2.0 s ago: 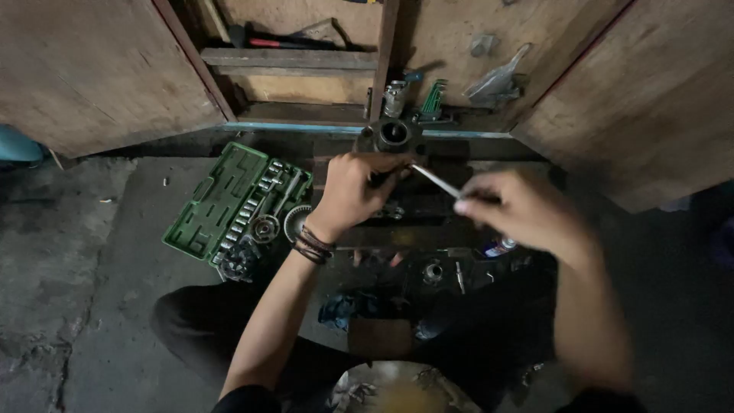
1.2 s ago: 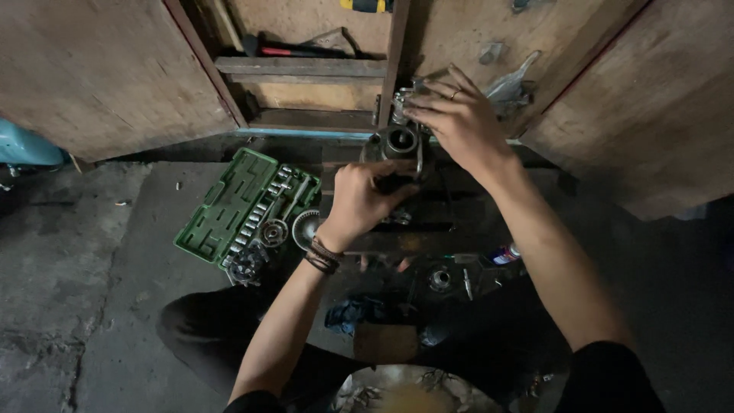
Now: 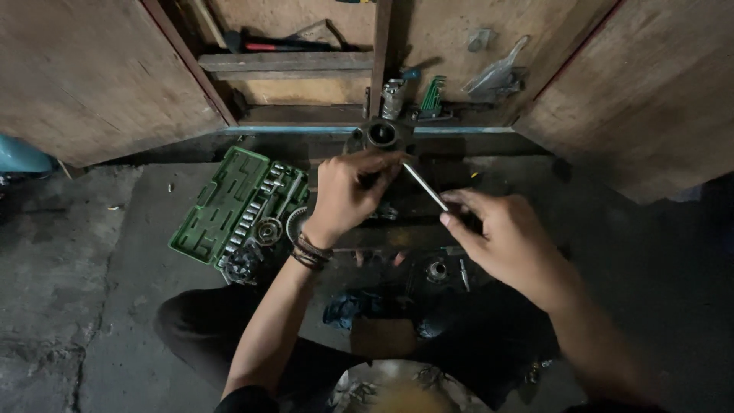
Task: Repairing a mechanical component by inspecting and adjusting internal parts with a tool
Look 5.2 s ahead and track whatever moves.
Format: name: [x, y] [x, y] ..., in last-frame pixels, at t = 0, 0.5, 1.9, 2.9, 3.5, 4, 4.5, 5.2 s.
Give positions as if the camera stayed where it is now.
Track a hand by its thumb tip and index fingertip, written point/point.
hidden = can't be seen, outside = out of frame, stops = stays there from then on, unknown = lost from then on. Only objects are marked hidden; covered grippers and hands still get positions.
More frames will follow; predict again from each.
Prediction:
long steel wrench with dark handle: [430, 192] [420, 206] [404, 136] [405, 124] [445, 185] [431, 199] [430, 206] [406, 217]
left hand: [390, 178]/[402, 167] [389, 171]/[403, 163] [397, 189]/[391, 160] [400, 162]/[393, 141] [388, 171]/[394, 159] [384, 173]/[393, 162] [388, 179]/[403, 165] [382, 187]/[402, 161]
right hand: [446, 221]/[439, 203] [423, 241]/[415, 210] [420, 97]/[404, 91] [418, 95]/[409, 87] [471, 206]/[477, 202] [455, 226]/[461, 223] [448, 237]/[453, 228] [401, 276]/[401, 258]

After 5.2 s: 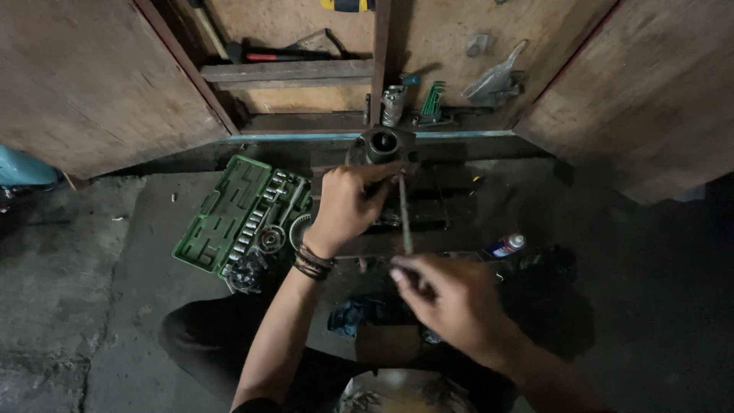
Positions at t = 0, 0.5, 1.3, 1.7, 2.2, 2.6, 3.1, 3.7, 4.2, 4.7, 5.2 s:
long steel wrench with dark handle: [405, 221] [442, 152] [403, 137] [402, 135] [398, 129] [450, 172] [437, 198] [428, 218] [410, 225] [445, 203] [417, 134]
left hand: [381, 192]/[400, 166] [391, 195]/[400, 169] [401, 187]/[399, 163] [397, 188]/[394, 159] [388, 169]/[385, 152] [396, 174]/[402, 157] [393, 170]/[405, 161] [391, 184]/[400, 175] [380, 190]/[402, 163] [386, 183]/[401, 162] [397, 188]/[395, 159]
right hand: [401, 280]/[401, 261] [477, 141]/[471, 131] [399, 98]/[393, 90] [414, 100]/[392, 80] [416, 109]/[411, 100] [485, 196]/[489, 176] [463, 235]/[464, 221] [439, 260]/[434, 233] [412, 284]/[416, 207] [476, 240]/[470, 214] [443, 106]/[431, 95]

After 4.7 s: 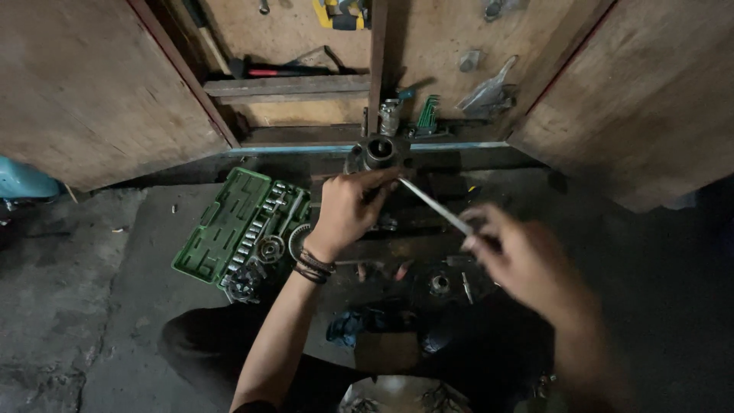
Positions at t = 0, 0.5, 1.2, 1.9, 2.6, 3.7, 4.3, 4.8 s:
long steel wrench with dark handle: [440, 210] [413, 144] [396, 142] [443, 196] [424, 227] [420, 154] [393, 138] [417, 149]
left hand: [383, 191]/[397, 171] [394, 196]/[392, 168] [398, 179]/[391, 161] [383, 181]/[396, 172] [384, 192]/[399, 176] [388, 188]/[388, 174] [392, 179]/[388, 171] [387, 180]/[386, 174]
right hand: [472, 246]/[465, 221] [438, 116]/[425, 106] [395, 106]/[390, 99] [474, 226]/[475, 217] [438, 271]/[442, 250] [455, 136]/[450, 129] [397, 103]/[384, 94] [448, 140]/[447, 128]

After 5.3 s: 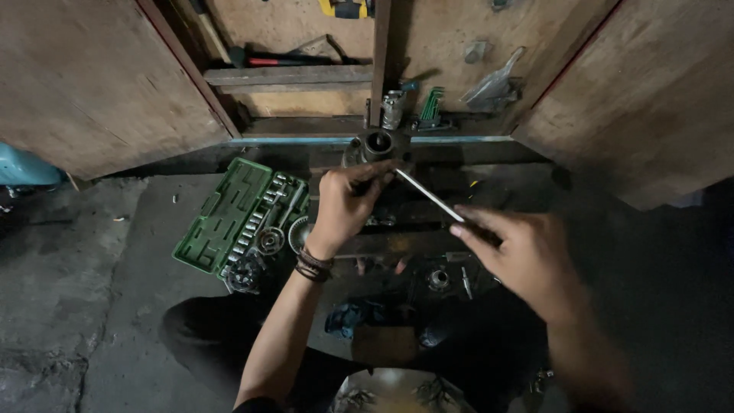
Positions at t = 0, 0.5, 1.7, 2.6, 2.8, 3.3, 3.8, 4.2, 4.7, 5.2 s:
long steel wrench with dark handle: [436, 200] [414, 217] [438, 150] [399, 128] [409, 126] [445, 187] [433, 207] [415, 221] [396, 224] [452, 177]
left hand: [382, 176]/[396, 160] [384, 187]/[398, 168] [392, 179]/[396, 165] [394, 172]/[390, 164] [394, 172]/[393, 164] [387, 177]/[394, 160] [391, 181]/[396, 165] [387, 184]/[398, 168] [381, 193]/[399, 168] [397, 180]/[402, 167]
right hand: [459, 234]/[457, 215] [422, 277]/[413, 250] [479, 133]/[465, 121] [412, 94]/[394, 76] [425, 97]/[413, 83] [480, 211]/[481, 195] [458, 243]/[459, 222] [425, 274]/[426, 237] [387, 287]/[386, 268] [493, 190]/[490, 186]

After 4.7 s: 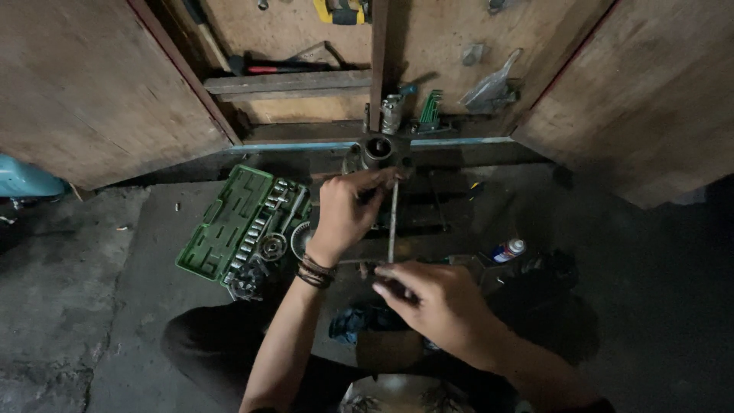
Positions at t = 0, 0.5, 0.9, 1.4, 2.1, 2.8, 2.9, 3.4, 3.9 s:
long steel wrench with dark handle: [392, 229] [446, 182] [412, 141] [395, 138] [442, 169] [429, 213] [428, 215] [403, 226] [421, 224]
left hand: [377, 199]/[394, 174] [393, 186]/[397, 173] [388, 182]/[391, 169] [388, 186]/[385, 170] [385, 182]/[387, 171] [389, 185]/[396, 174] [390, 184]/[398, 172] [381, 196]/[393, 172] [383, 196]/[396, 173]
right hand: [384, 293]/[383, 274] [488, 194]/[485, 190] [427, 109]/[428, 99] [386, 101]/[376, 90] [482, 169]/[490, 177] [449, 253]/[452, 245] [443, 252]/[449, 246] [397, 291]/[405, 270] [434, 280]/[432, 268]

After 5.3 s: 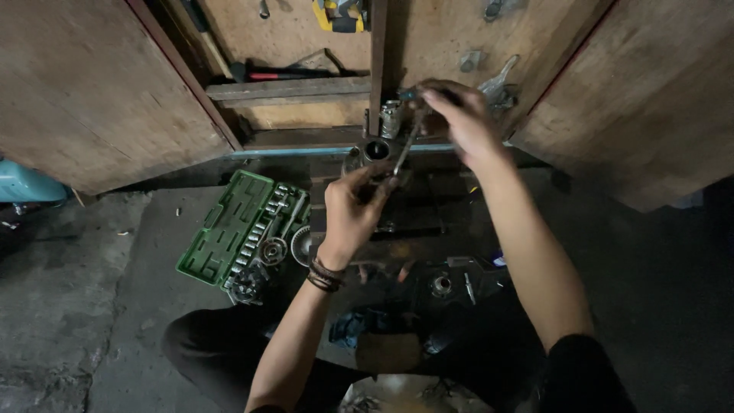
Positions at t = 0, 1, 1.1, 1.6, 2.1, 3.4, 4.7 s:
long steel wrench with dark handle: [411, 138] [433, 216] [424, 229] [439, 216] [414, 148] [443, 180] [420, 220]
left hand: [392, 181]/[390, 166] [386, 185]/[396, 175] [387, 196]/[400, 177] [389, 190]/[399, 179] [392, 188]/[390, 173] [389, 183]/[392, 169] [390, 190]/[396, 177]
right hand: [420, 93]/[422, 88] [457, 252]/[465, 241] [436, 277]/[444, 257] [472, 260]/[471, 229] [439, 122]/[441, 110] [466, 197]/[481, 184] [435, 265]/[434, 255]

